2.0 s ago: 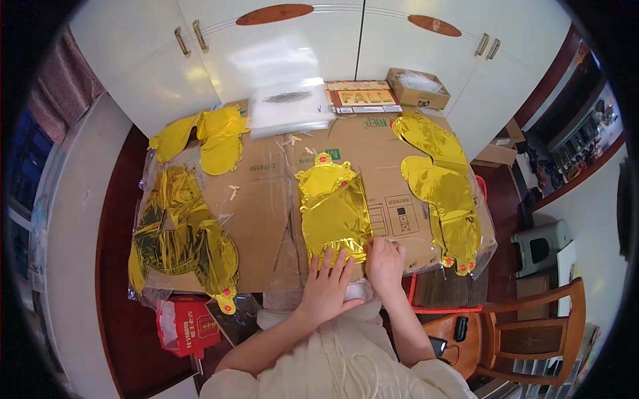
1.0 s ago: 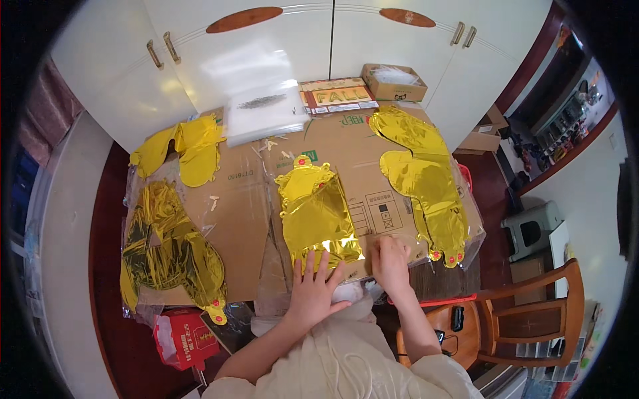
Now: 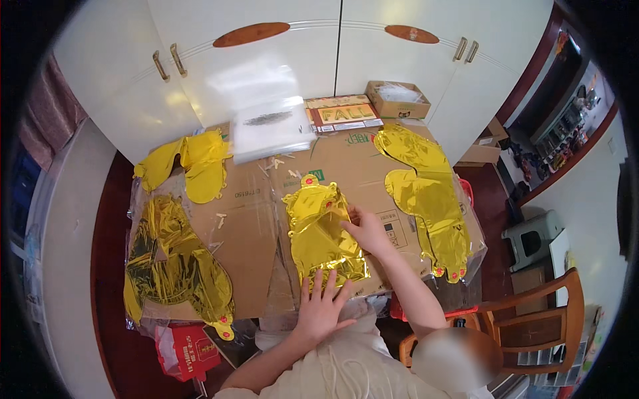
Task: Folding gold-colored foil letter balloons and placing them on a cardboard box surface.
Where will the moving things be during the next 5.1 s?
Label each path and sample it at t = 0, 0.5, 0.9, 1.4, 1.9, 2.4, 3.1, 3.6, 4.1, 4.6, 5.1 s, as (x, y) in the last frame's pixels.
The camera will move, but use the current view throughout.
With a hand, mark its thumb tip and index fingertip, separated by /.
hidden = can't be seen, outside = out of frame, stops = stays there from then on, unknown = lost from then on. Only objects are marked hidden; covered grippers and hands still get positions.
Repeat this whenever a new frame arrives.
left hand: (355, 321)/(349, 283) (355, 321)/(348, 283) (355, 321)/(348, 283) (354, 321)/(349, 283) (354, 321)/(349, 284) (353, 320)/(348, 284) (359, 321)/(361, 281) (360, 321)/(362, 281) (360, 321)/(362, 282) (358, 317)/(359, 278) (340, 313)/(330, 271)
right hand: (342, 222)/(347, 211) (345, 223)/(349, 209) (345, 226)/(351, 206) (344, 225)/(349, 209) (349, 226)/(354, 211) (348, 223)/(355, 219) (349, 229)/(355, 230) (351, 230)/(357, 229) (329, 257)/(315, 238) (328, 255)/(322, 231) (329, 253)/(323, 230)

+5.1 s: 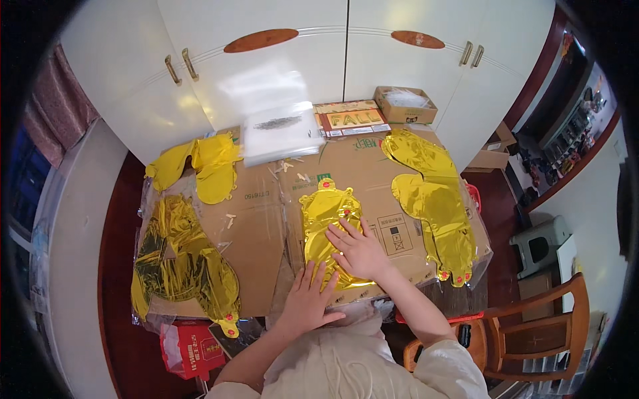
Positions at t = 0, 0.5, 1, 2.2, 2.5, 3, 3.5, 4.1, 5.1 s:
left hand: (345, 315)/(336, 273) (345, 315)/(338, 273) (346, 316)/(337, 274) (346, 316)/(338, 274) (346, 316)/(338, 274) (346, 315)/(334, 271) (338, 315)/(317, 271) (344, 314)/(329, 274) (312, 243)/(309, 240)
right hand: (336, 255)/(330, 232) (337, 253)/(335, 229) (340, 252)/(343, 226) (347, 232)/(358, 204) (357, 210)/(366, 187) (346, 278)/(343, 252) (345, 278)/(345, 249) (343, 283)/(348, 248) (340, 277)/(347, 247)

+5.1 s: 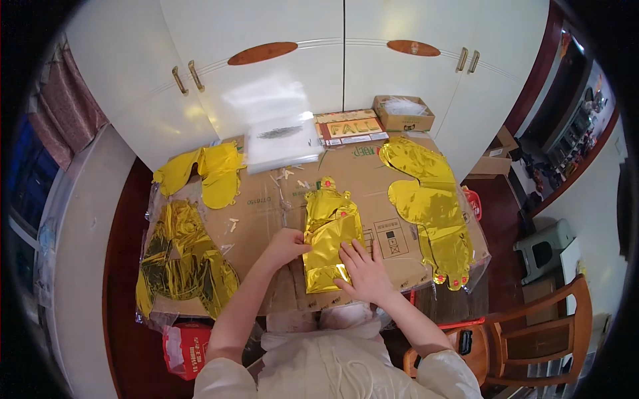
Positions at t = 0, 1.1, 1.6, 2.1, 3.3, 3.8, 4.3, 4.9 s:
gold foil letter balloon bundle: (333, 238) (331, 237) (333, 239) (329, 237) (337, 252) stops
right hand: (337, 280)/(345, 251) (353, 223)/(359, 226) (352, 229)/(355, 230) (352, 230)/(362, 231) (361, 227)/(359, 222) (357, 228)/(356, 220) (358, 233)/(349, 228) (360, 233)/(345, 223)

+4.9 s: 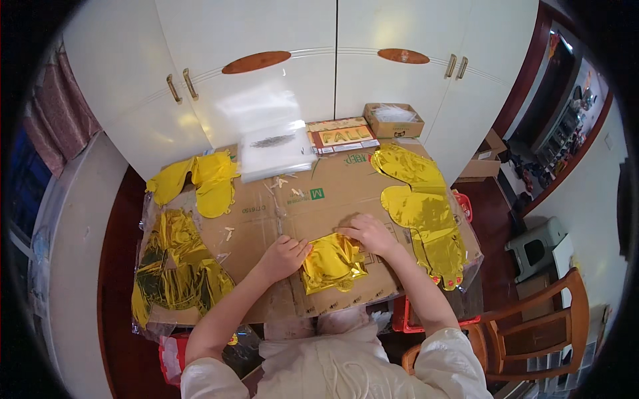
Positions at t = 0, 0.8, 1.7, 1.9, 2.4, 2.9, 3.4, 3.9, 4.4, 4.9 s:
left hand: (302, 256)/(308, 246) (302, 256)/(308, 246) (291, 248)/(295, 238) (295, 250)/(299, 241) (291, 249)/(294, 238) (339, 290)/(326, 254) (336, 292)/(325, 254) (334, 292)/(318, 253) (322, 261)/(312, 236) (323, 266)/(316, 240)
right hand: (354, 239)/(339, 230) (352, 269)/(343, 256) (351, 271)/(341, 259) (351, 271)/(342, 260) (351, 271)/(341, 259) (350, 272)/(340, 260) (351, 259)/(344, 239) (330, 257)/(330, 229) (329, 257)/(329, 230) (345, 295)/(332, 268)

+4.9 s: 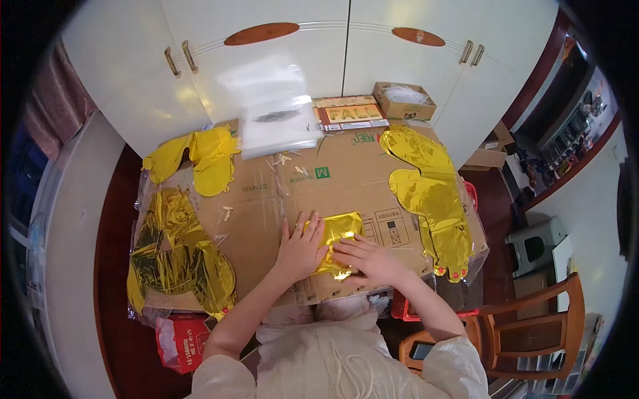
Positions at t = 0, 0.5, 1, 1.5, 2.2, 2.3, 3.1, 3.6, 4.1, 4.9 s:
gold foil letter balloon bundle: (332, 243) (331, 243) (331, 242) (331, 242) (332, 242) (332, 241) (330, 244) (331, 242) (336, 242) (329, 275)
left hand: (325, 250)/(319, 222) (322, 266)/(327, 249) (318, 249)/(319, 245) (318, 242)/(317, 236) (322, 258)/(321, 253) (322, 263)/(323, 256) (324, 269)/(328, 256) (349, 260)/(324, 224) (332, 257)/(315, 223) (305, 305)/(314, 287)
right hand: (347, 282)/(334, 253) (351, 274)/(340, 259) (347, 272)/(346, 267) (340, 247)/(340, 243) (336, 276)/(335, 263) (337, 278)/(336, 266) (341, 244)/(336, 218) (341, 246)/(339, 217) (346, 244)/(351, 212) (354, 287)/(347, 259)

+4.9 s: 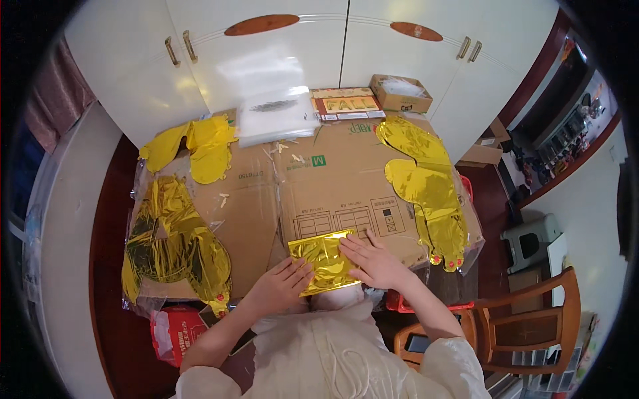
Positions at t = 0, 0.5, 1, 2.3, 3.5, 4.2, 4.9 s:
gold foil letter balloon bundle: (326, 262) (328, 273) (316, 228) (295, 219) (260, 201) (253, 212) (252, 205)
orange FALL printed card: (348, 107) (348, 107) (348, 107) (348, 107) (352, 116) (355, 120) (355, 84)
left hand: (301, 292)/(310, 273) (299, 286)/(305, 275) (289, 216)/(294, 211) (268, 214)/(272, 207) (225, 205)/(226, 202) (221, 215)/(222, 216) (219, 209)/(222, 204)
right hand: (351, 275)/(344, 246) (360, 280)/(354, 269) (349, 230)/(343, 223) (355, 182)/(354, 169) (352, 132)/(355, 129) (326, 136)/(342, 123) (368, 105)/(370, 101)

